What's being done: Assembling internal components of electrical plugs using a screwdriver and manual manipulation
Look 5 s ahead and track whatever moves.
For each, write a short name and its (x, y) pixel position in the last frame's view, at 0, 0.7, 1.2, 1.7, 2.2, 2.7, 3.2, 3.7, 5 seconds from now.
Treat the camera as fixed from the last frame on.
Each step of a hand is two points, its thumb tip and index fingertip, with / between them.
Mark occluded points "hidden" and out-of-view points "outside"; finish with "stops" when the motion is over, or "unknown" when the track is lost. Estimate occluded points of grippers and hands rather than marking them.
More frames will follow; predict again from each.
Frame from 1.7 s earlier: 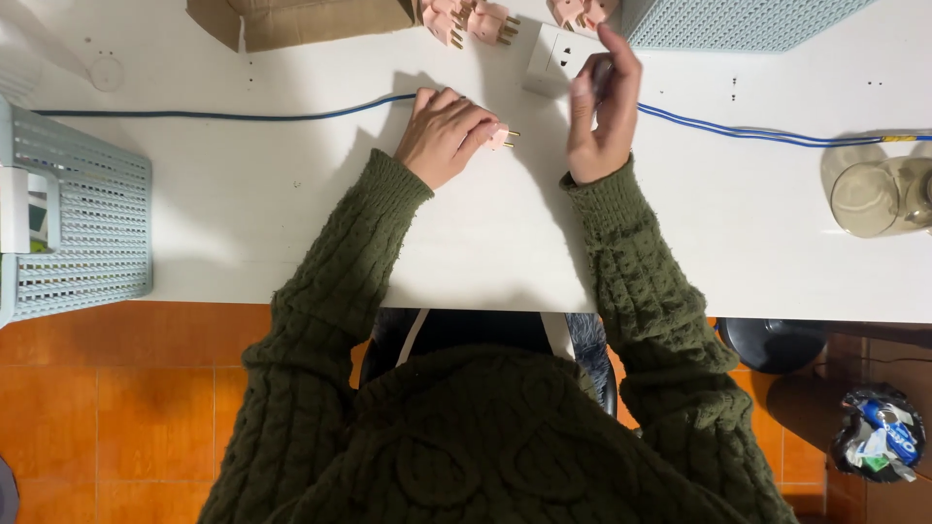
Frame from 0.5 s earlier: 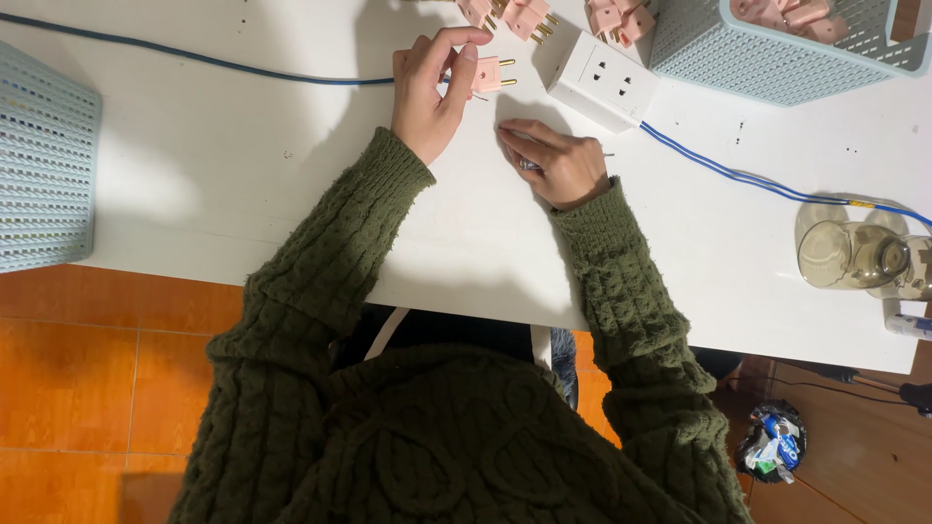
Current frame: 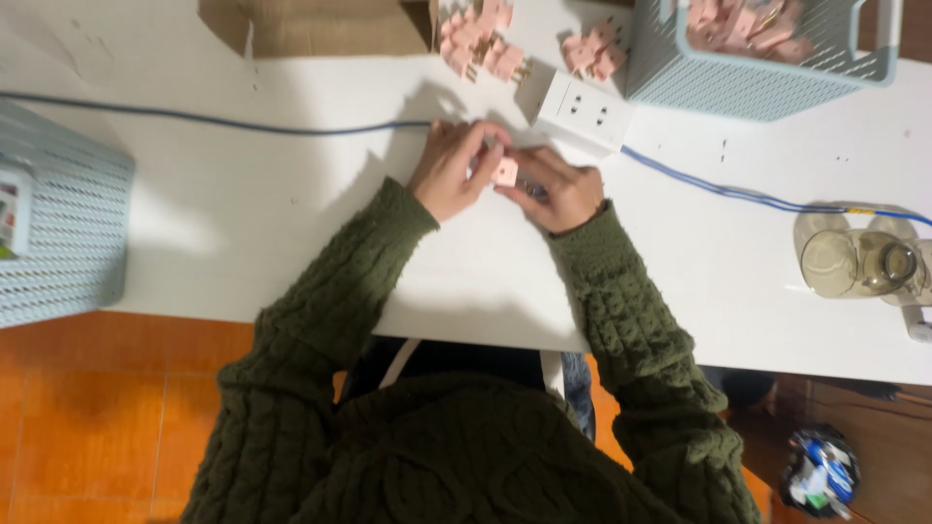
pink plug base with brass prongs: (504, 173) (496, 202) stops
pink plug cover: (505, 170) (501, 202) (533, 165) (547, 166) stops
clear-handled screwdriver: (534, 189) (527, 202) (558, 177) (577, 145) (539, 163) (536, 169) (527, 176) (530, 177) (536, 174)
blue cable with stripped ends: (240, 124) (247, 146) (260, 159) (264, 148) (264, 148) (262, 147) (255, 147) (269, 150) (276, 153)
left hand: (504, 149)/(508, 141) (423, 146)/(413, 142) (475, 177)/(469, 160) (505, 204)/(495, 189) (506, 203)/(490, 190) (507, 200)/(488, 191) (507, 207)/(481, 191) (503, 206)/(481, 190) (502, 206)/(487, 187)
right hand: (493, 187)/(502, 157) (496, 221)/(499, 190) (529, 167)/(528, 140) (561, 156)/(566, 120) (545, 169)/(540, 139) (544, 175)/(534, 147) (524, 181)/(528, 155) (524, 183)/(525, 153) (528, 182)/(530, 141)

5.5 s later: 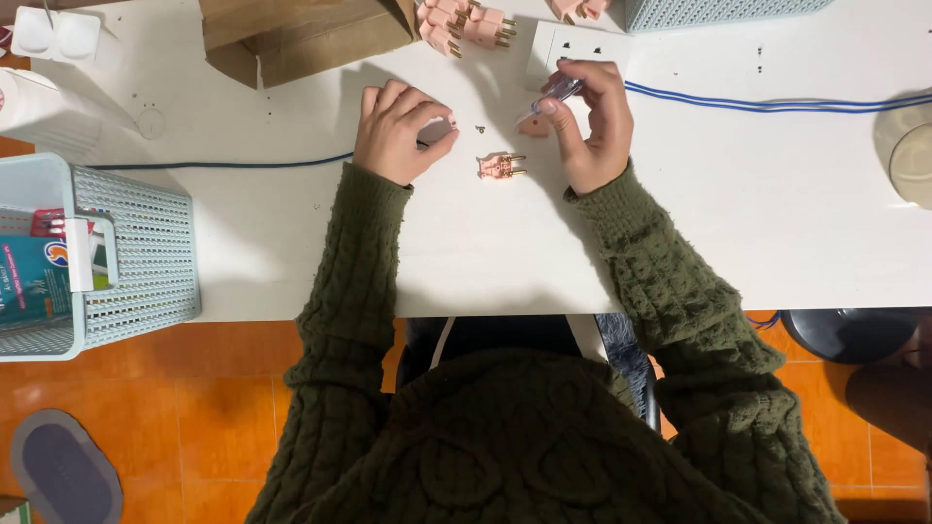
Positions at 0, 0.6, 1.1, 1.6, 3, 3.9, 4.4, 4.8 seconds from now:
clear-handled screwdriver: (555, 95) (551, 120) (567, 85) (548, 97) (536, 90) stops
blue cable with stripped ends: (269, 164) (259, 164) (264, 167) (268, 166) (282, 163) (284, 164) (287, 165) (289, 171)
brass plug pin: (515, 156) (515, 156) (515, 156) (515, 156) (517, 159) (502, 152) (507, 147) (520, 129)
left hand: (452, 125)/(446, 124) (426, 134)/(415, 141) (430, 139)/(414, 155) (450, 131)/(438, 145) (495, 166)/(463, 151) (471, 147)/(477, 152) (488, 146)/(475, 148) (475, 133)/(465, 150)
right hand: (549, 97)/(563, 68) (530, 116)/(541, 105) (552, 92)/(550, 70) (557, 106)/(555, 96) (509, 160)/(519, 149) (506, 156)/(513, 149) (502, 156)/(502, 142) (509, 136)/(516, 131)

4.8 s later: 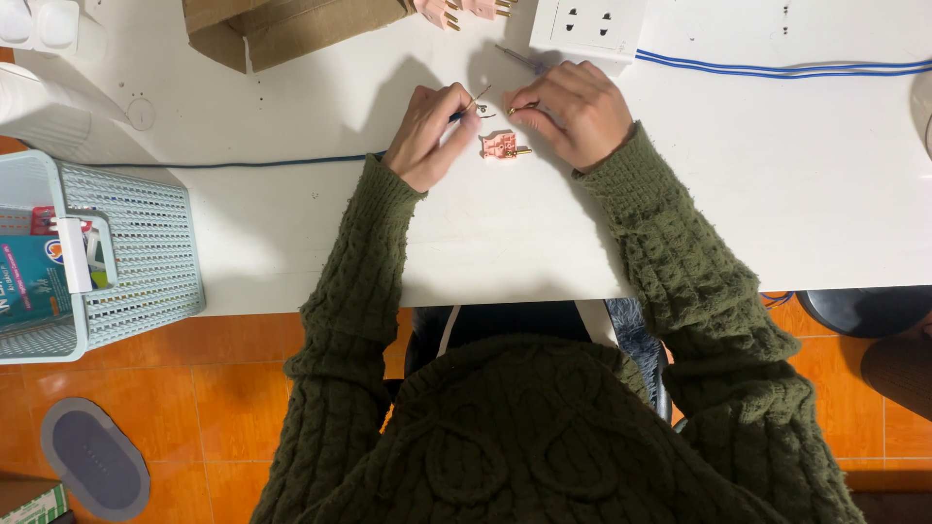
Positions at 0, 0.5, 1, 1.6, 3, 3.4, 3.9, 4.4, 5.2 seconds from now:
clear-handled screwdriver: (533, 64) (533, 64) (533, 64) (533, 64) (533, 64) (543, 75) (541, 70) (492, 107) (465, 119)
brass plug pin: (520, 108) (516, 108) (512, 118) (512, 127) (515, 134) stops
left hand: (472, 114)/(462, 133) (480, 117)/(458, 140) (484, 122)/(459, 143) (491, 130)/(466, 149) (493, 158)/(498, 143) (493, 159)/(492, 146) (497, 158)/(504, 140) stops
right hand: (509, 115)/(515, 110) (507, 113)/(515, 104) (506, 116)/(512, 111) (506, 128)/(511, 122) (521, 113)/(511, 115) (553, 76)/(565, 74) (552, 70)/(552, 36) (518, 102)/(520, 72) (504, 113)/(499, 70)

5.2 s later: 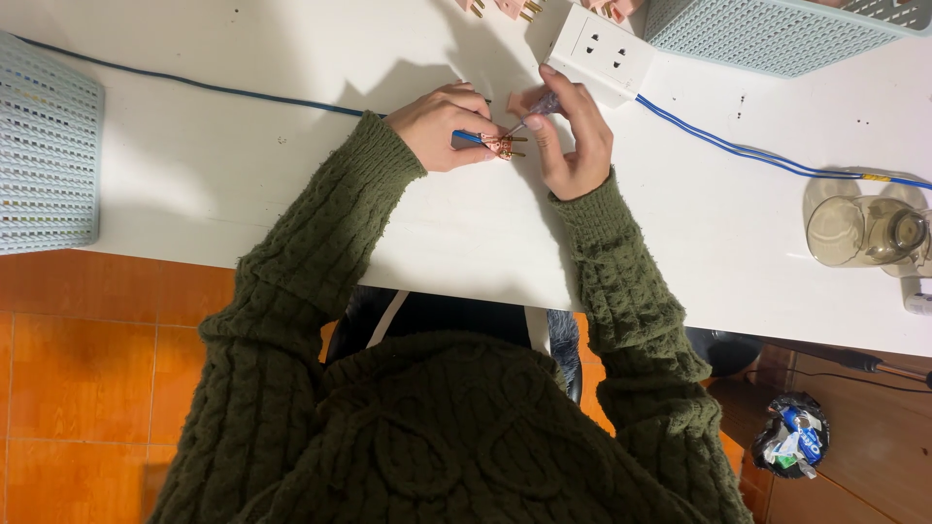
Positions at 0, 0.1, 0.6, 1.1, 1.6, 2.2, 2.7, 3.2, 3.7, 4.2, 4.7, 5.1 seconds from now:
blue cable with stripped ends: (240, 92) (240, 91) (238, 92) (253, 96) stops
right hand: (534, 114)/(543, 72) (541, 113)/(546, 72) (540, 115)/(541, 76) (525, 116)/(527, 84) (525, 118)/(533, 89) (530, 121)/(528, 91) (519, 126)/(524, 91) (530, 122)/(527, 93) (521, 123)/(529, 91) (530, 117)/(531, 89) (535, 117)/(537, 88) (543, 116)/(536, 94)

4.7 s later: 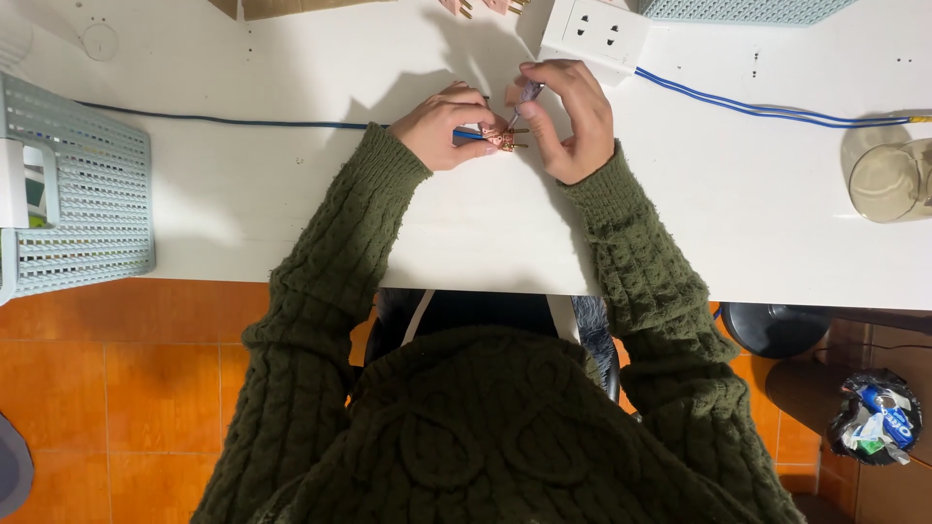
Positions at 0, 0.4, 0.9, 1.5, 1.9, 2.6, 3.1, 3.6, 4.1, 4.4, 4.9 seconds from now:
clear-handled screwdriver: (524, 98) (525, 99) (523, 97) (524, 100) (542, 94) (563, 83) stops
left hand: (494, 147)/(493, 135) (494, 146)/(494, 136) (494, 147)/(493, 135) (494, 147)/(492, 135) (493, 148)/(502, 128) (499, 155)/(495, 147) (496, 147)/(493, 146) (508, 139)/(496, 144) (502, 126)/(495, 133) stops
right hand: (525, 101)/(524, 73) (532, 99)/(522, 79) (523, 103)/(522, 74) (523, 103)/(519, 75) (533, 96)/(555, 71) (569, 90)/(572, 77) (511, 143)/(519, 137) (510, 140)/(512, 131) (513, 132)/(516, 125) stops

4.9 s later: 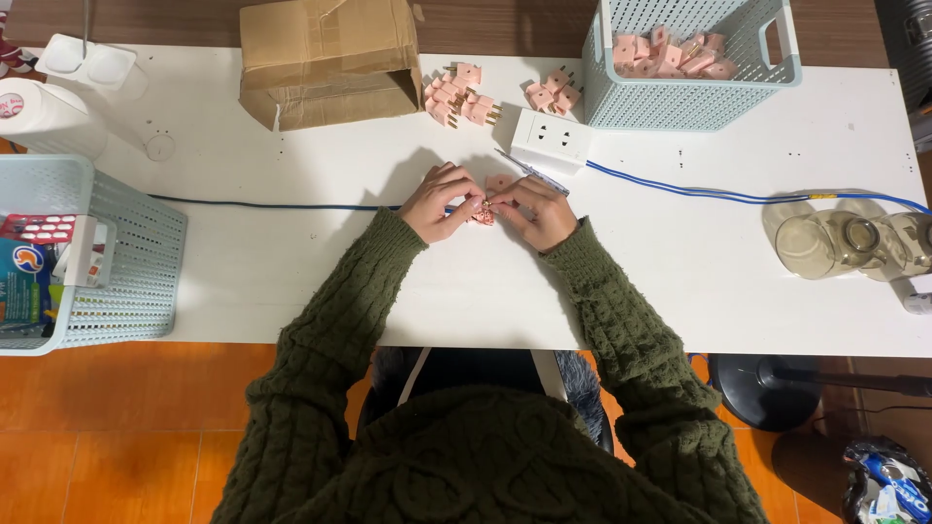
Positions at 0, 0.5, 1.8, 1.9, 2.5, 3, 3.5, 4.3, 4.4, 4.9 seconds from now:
left hand: (482, 201)/(477, 207) (482, 199)/(476, 206) (481, 225)/(475, 220) (481, 225)/(475, 220) (482, 224)/(475, 220) (479, 220)/(471, 215) stops
right hand: (489, 204)/(490, 200) (487, 201)/(490, 197) (496, 218)/(499, 211) stops

